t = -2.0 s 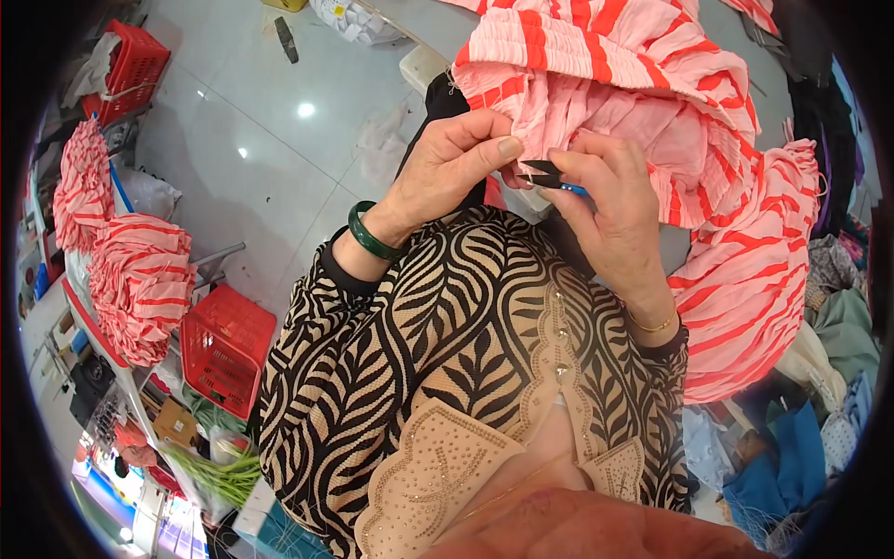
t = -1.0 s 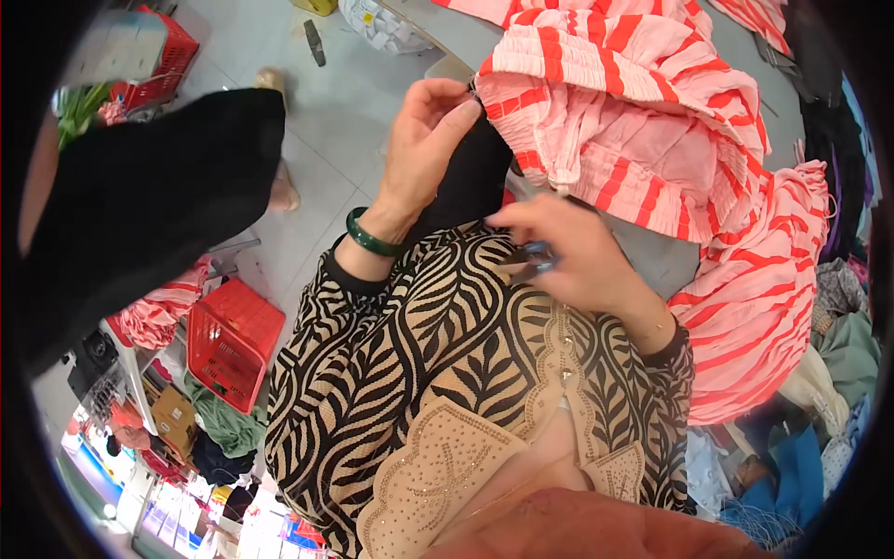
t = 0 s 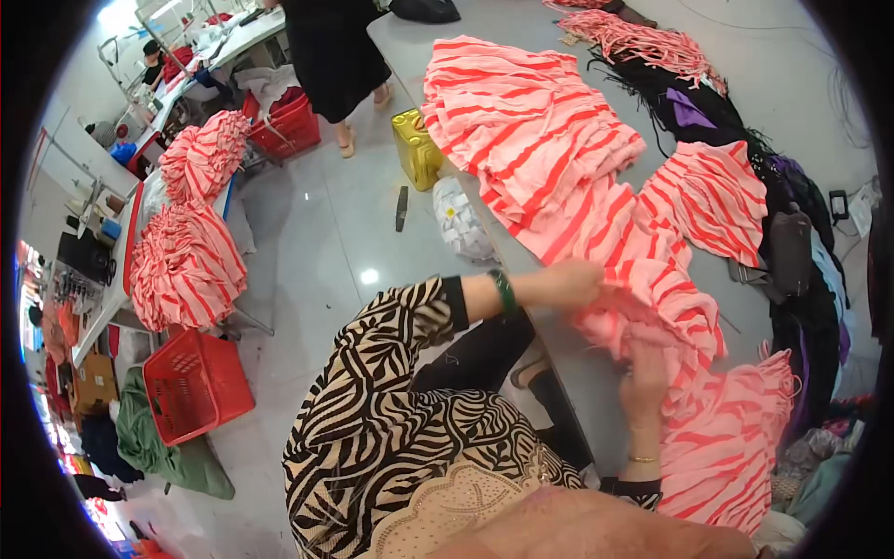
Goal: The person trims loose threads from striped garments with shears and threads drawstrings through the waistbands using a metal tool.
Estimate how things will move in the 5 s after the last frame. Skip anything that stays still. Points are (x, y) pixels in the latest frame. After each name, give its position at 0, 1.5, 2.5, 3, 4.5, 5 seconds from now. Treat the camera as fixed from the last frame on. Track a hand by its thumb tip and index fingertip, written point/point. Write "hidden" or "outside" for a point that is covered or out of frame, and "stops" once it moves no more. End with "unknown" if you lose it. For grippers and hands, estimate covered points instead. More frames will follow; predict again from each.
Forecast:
blue-handled thread shears: hidden (599, 439) (607, 475) (589, 412) (591, 393) (625, 412)
pink garment with red stripes: (636, 286) (654, 326) (644, 341) (642, 344) (626, 352) (626, 352)
left hand: (603, 292)/(595, 284) (607, 341)/(618, 342) (603, 334)/(616, 331) (598, 338)/(607, 336) (565, 404)/(559, 405) (539, 369)/(546, 359)
right hand: (639, 363)/(641, 336) (578, 431)/(586, 430) (579, 474)/(591, 470) (574, 403)/(581, 408) (593, 403)/(606, 392) (608, 405)/(633, 395)

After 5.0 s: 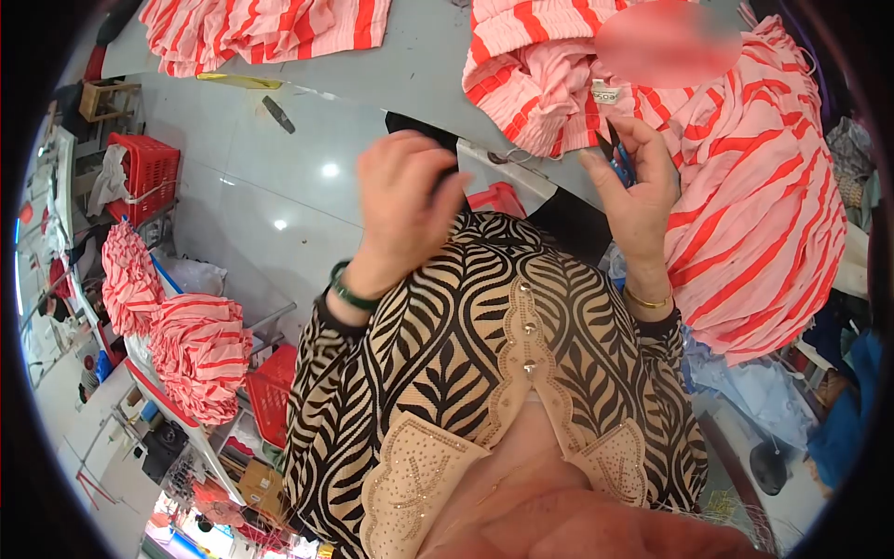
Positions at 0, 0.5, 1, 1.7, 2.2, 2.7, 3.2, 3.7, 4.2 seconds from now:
blue-handled thread shears: (617, 155) (578, 170) (566, 152) (568, 214) (593, 169) (575, 150) (570, 167) (576, 161) (588, 168)
pink garment with red stripes: (566, 67) (566, 67) (574, 67) (586, 77) (581, 82) (581, 82) (581, 82) (573, 76) (575, 69)
left hand: (447, 171)/(440, 156) (527, 194)/(523, 191) (487, 158)/(509, 124) (566, 159)/(563, 175) (553, 185)/(552, 184) (543, 200)/(542, 200) (539, 209)/(538, 206) (477, 197)/(469, 155) (479, 173)/(478, 162)
right hand: (584, 156)/(612, 123) (573, 178)/(593, 149) (545, 161)/(573, 143) (545, 214)/(561, 199) (587, 179)/(605, 146) (588, 167)/(592, 139) (586, 180)/(590, 153) (553, 171)/(572, 102) (583, 166)/(578, 105)

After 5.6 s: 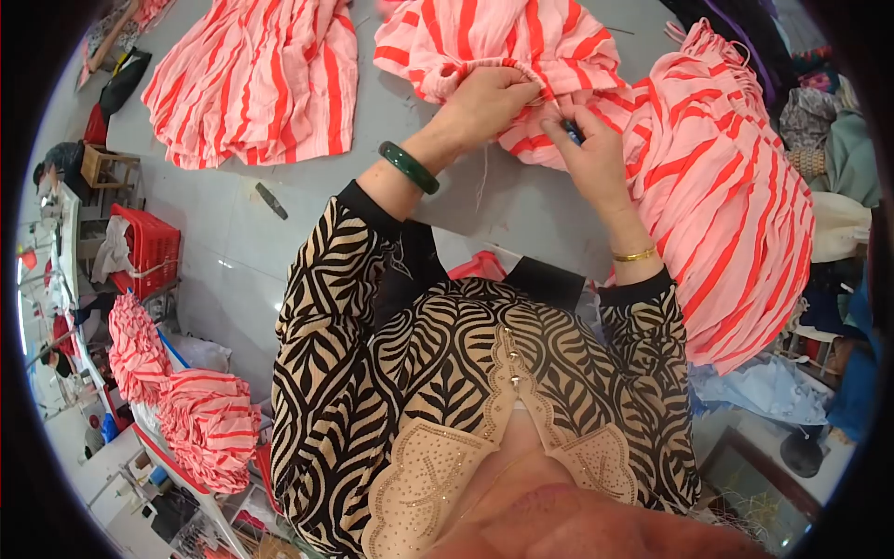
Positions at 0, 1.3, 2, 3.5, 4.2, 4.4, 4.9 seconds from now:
blue-handled thread shears: (570, 129) (584, 81) (575, 88) (602, 146) (600, 145) (603, 145) (652, 137)
pink garment with red stripes: (510, 63) (505, 58) (505, 60) (526, 73) (524, 77) (523, 80) (521, 96)
left hand: (534, 89)/(533, 98) (542, 54)/(540, 66) (541, 53)/(540, 70) (556, 137)/(563, 129) (561, 155)/(549, 147) (550, 174)/(537, 181) (447, 214)/(446, 206)
right hand: (544, 124)/(552, 112) (572, 90)/(582, 73) (576, 97)/(583, 78) (577, 150)/(572, 131) (578, 148)/(572, 130) (580, 148)/(575, 131) (596, 142)/(592, 137)

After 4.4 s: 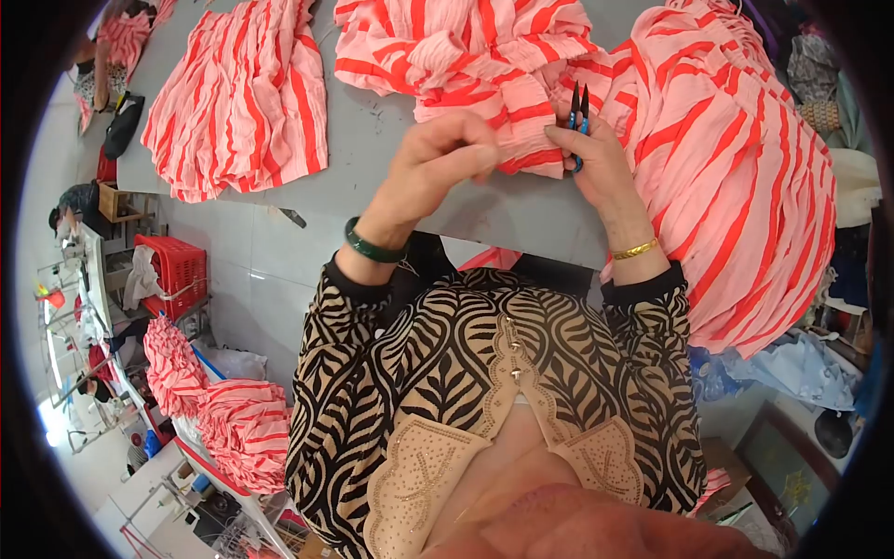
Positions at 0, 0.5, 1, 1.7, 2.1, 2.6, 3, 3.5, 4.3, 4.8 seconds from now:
blue-handled thread shears: (577, 122) (614, 106) (498, 42) (475, 52) (493, 50) (496, 271) (544, 52) (519, 127) (452, 51) (490, 74)
pink garment with red stripes: (478, 67) (457, 89) (449, 75) (451, 74) (422, 70) (423, 78) (422, 79) (418, 76) (431, 76) (443, 79)
left hand: (499, 168)/(490, 177) (403, 224)/(397, 217) (519, 273)/(520, 251) (523, 282)/(529, 263) (457, 115)/(470, 123) (421, 112)/(421, 96) (418, 129)/(414, 114) (422, 149)/(426, 131) (478, 184)/(478, 155) (481, 188)/(482, 155)
right hand: (549, 129)/(546, 110) (547, 124)/(546, 117) (481, 56)/(493, 36) (458, 62)/(476, 58) (457, 64)/(468, 74) (464, 261)/(469, 236) (489, 58)/(504, 39) (467, 154)/(485, 140) (438, 70)/(445, 48) (436, 86)/(459, 82)

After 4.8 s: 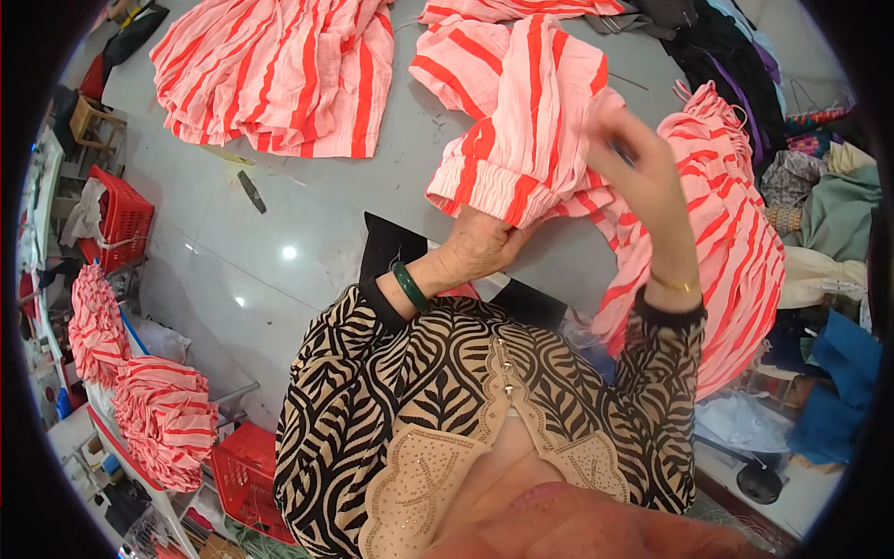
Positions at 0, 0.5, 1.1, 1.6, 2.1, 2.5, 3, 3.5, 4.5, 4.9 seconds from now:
blue-handled thread shears: (623, 151) (661, 253) (672, 64) hidden hidden hidden (673, 128) (655, 96) (583, 142) (525, 181)
pink garment with red stripes: (522, 119) (521, 116) (601, 151) (825, 333) (721, 278) (684, 263) stops
pink garment with red stripes: (514, 7) (514, 7) (514, 7) (514, 7) (514, 7) (514, 7) outside (507, 107) (526, 112) (513, 106)
left hand: (536, 226)/(548, 199) (532, 227)/(543, 200) (559, 141)/(550, 125) unknown
right hand: (585, 141)/(586, 142) (636, 300)/(615, 266) (674, 57)/(681, 39) unknown

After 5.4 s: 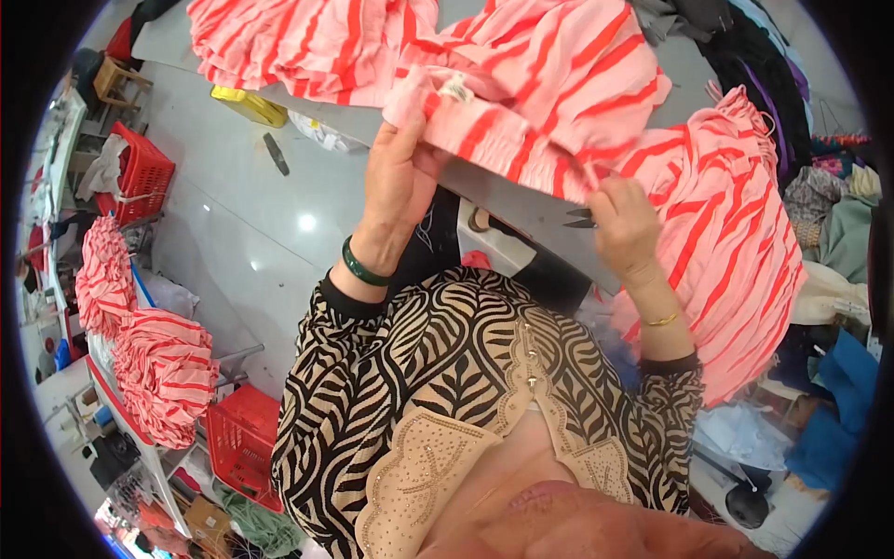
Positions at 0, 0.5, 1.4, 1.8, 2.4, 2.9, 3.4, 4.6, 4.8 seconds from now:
blue-handled thread shears: (583, 218) (550, 185) (464, 185) (525, 237) (491, 253) (486, 229) (489, 219) (529, 144) (531, 152)
pink garment with red stripes: (542, 101) (524, 113) (515, 103) (523, 113) (526, 133) (526, 133) (526, 133) (537, 124) (538, 122)
left hand: (413, 111)/(423, 89) (428, 153)/(439, 129) (479, 198)/(484, 163) (472, 182)/(477, 163) (464, 214)/(462, 218) (453, 221)/(452, 225) (411, 241)/(406, 240) (445, 197)/(446, 180) (480, 172)/(478, 146)
right hand: (606, 203)/(600, 191) (529, 186)/(531, 161) (479, 176)/(465, 157) (482, 245)/(489, 244) (463, 257)/(466, 244) (481, 203)/(466, 236) (479, 198)/(469, 230) (502, 152)/(503, 151) (503, 157)/(503, 157)

